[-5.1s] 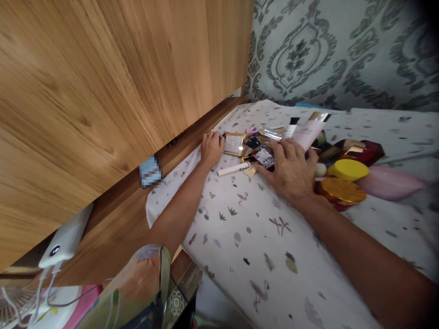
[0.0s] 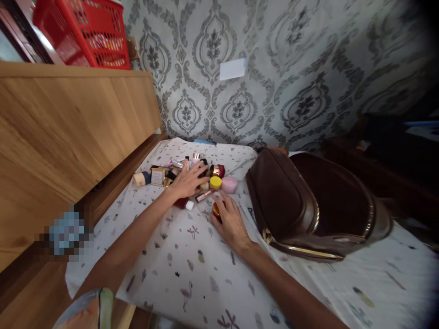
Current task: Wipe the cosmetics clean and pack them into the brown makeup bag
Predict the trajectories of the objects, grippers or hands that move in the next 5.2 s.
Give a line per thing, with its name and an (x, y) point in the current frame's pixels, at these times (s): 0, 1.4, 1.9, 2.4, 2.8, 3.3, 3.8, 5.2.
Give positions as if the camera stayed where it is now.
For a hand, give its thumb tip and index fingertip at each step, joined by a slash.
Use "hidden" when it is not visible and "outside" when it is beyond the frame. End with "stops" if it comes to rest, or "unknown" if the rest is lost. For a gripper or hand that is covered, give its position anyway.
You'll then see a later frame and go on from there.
light blue cleaning cloth: hidden (186, 176) (185, 173) (174, 164) (178, 214) (186, 189) (223, 200) (205, 200)
round red jar with gold lid: (216, 209) (216, 211) (216, 210) (216, 211) (217, 208) (217, 197) (220, 207) (216, 198)
pale pink tube with gold end: (195, 161) hidden hidden hidden (165, 167) stops
left hand: (201, 189)/(208, 179) (171, 163)/(176, 152) (175, 171)/(182, 170) (165, 157)/(169, 155) (180, 207)/(187, 195) (183, 179)/(187, 171) (216, 201)/(223, 190) (201, 192)/(203, 184)
right hand: (213, 212)/(211, 196) (213, 213)/(210, 200) (213, 214)/(210, 199) (212, 215)/(210, 199) (214, 210)/(212, 194) (216, 204)/(219, 186) (220, 212)/(218, 197) (222, 211)/(219, 197)

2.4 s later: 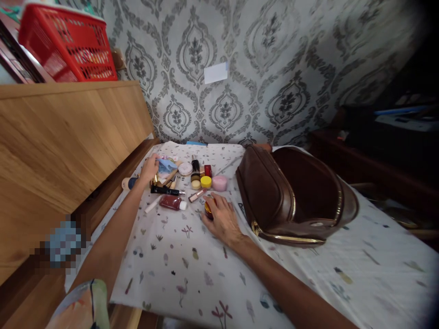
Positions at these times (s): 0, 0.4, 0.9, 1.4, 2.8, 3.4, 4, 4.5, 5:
light blue cleaning cloth: (166, 167) (172, 215) (178, 190) (213, 198) (197, 200) (211, 196) (203, 196) (199, 200) (202, 201)
round red jar with gold lid: (208, 209) (209, 206) (208, 196) (212, 205) (208, 197) (211, 201) (210, 198) (209, 198) (210, 203)
left hand: (157, 161)/(161, 159) (173, 209)/(179, 196) (174, 181)/(178, 173) (207, 199)/(213, 189) (192, 192)/(194, 185) (207, 202)/(208, 193) (206, 202)/(200, 198) (203, 202)/(197, 200) (205, 204)/(203, 193)
right hand: (205, 213)/(202, 198) (207, 209)/(204, 193) (208, 203)/(210, 184) (212, 210)/(210, 195) (214, 209)/(211, 196) (214, 208)/(212, 199) (214, 209)/(212, 196) (215, 214)/(213, 201) (206, 177)/(206, 172)

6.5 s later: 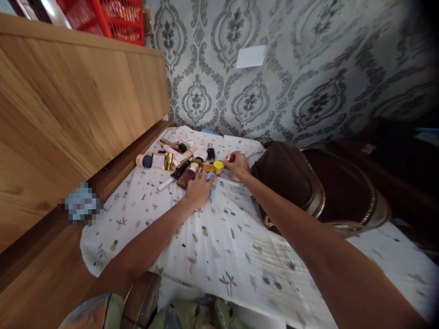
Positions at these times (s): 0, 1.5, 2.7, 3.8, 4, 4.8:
light blue cleaning cloth: (211, 183) (213, 176) (200, 182) (221, 186) (221, 188) (214, 198)
red glass bottle with rose-gold cap: (230, 158) (227, 180) (228, 179) (234, 189) (234, 190) (228, 194)
left hand: (207, 184)/(215, 177) (207, 178)/(215, 168) (198, 173)/(202, 167) (218, 191)/(226, 182) (217, 192)/(225, 186) (217, 193)/(222, 192)
right hand: (225, 161)/(228, 158) (224, 189)/(219, 186) (223, 183)/(228, 173) (225, 195)/(231, 181) (226, 195)/(231, 183) (223, 199)/(228, 189)

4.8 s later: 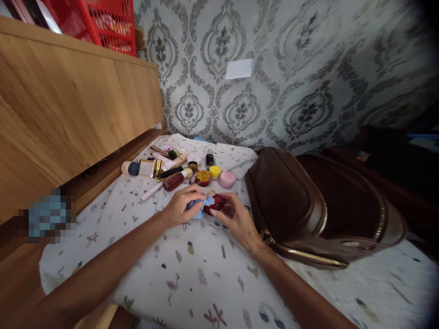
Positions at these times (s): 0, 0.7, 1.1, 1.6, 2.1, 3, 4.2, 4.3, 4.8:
light blue cleaning cloth: (200, 207) (196, 212) (197, 214) (192, 216) (191, 220) (198, 214) (198, 212) (198, 211) (194, 211)
red glass bottle with rose-gold cap: (215, 203) (206, 215) (209, 212) (204, 218) (204, 222) (207, 224) (213, 209) (213, 208) (214, 214)
left hand: (202, 202)/(209, 201) (199, 193)/(204, 196) (203, 199)/(209, 200) (202, 201)/(206, 199) (204, 197)/(197, 208) (206, 201)/(206, 206) (209, 221)/(209, 199) (210, 217)/(208, 198) (208, 209)/(207, 201)
right hand: (210, 209)/(216, 198) (209, 223)/(201, 207) (207, 219)/(210, 201) (204, 230)/(202, 207) (202, 234)/(201, 206) (201, 229)/(205, 203) (213, 214)/(211, 204) (216, 210)/(213, 207) (217, 215)/(208, 208)

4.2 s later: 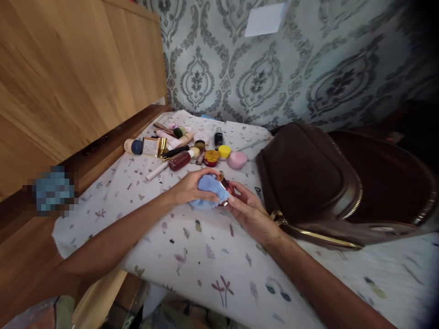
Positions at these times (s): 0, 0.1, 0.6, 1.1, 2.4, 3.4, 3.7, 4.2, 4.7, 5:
light blue cleaning cloth: (209, 192) (208, 191) (203, 191) (206, 198) (204, 197) (210, 205) stops
red glass bottle with rose-gold cap: (225, 189) (225, 188) (227, 194) (225, 206) (226, 199) (228, 214) (227, 216) (227, 217) (227, 217) (230, 210)
left hand: (221, 201)/(220, 180) (222, 198)/(219, 178) (220, 189)/(218, 181) (225, 198)/(219, 188) (223, 188)/(218, 187) (231, 200)/(224, 200) (228, 197)/(223, 202) (229, 195)/(224, 202) (230, 197)/(226, 199) (228, 188)/(223, 194)
right hand: (226, 194)/(222, 184) (229, 191)/(225, 188) (231, 196)/(219, 189) (211, 219)/(216, 196) (228, 208)/(227, 185) (228, 227)/(227, 200) (230, 228)/(225, 202) (227, 230)/(228, 204) (231, 233)/(228, 203) (238, 223)/(232, 197)

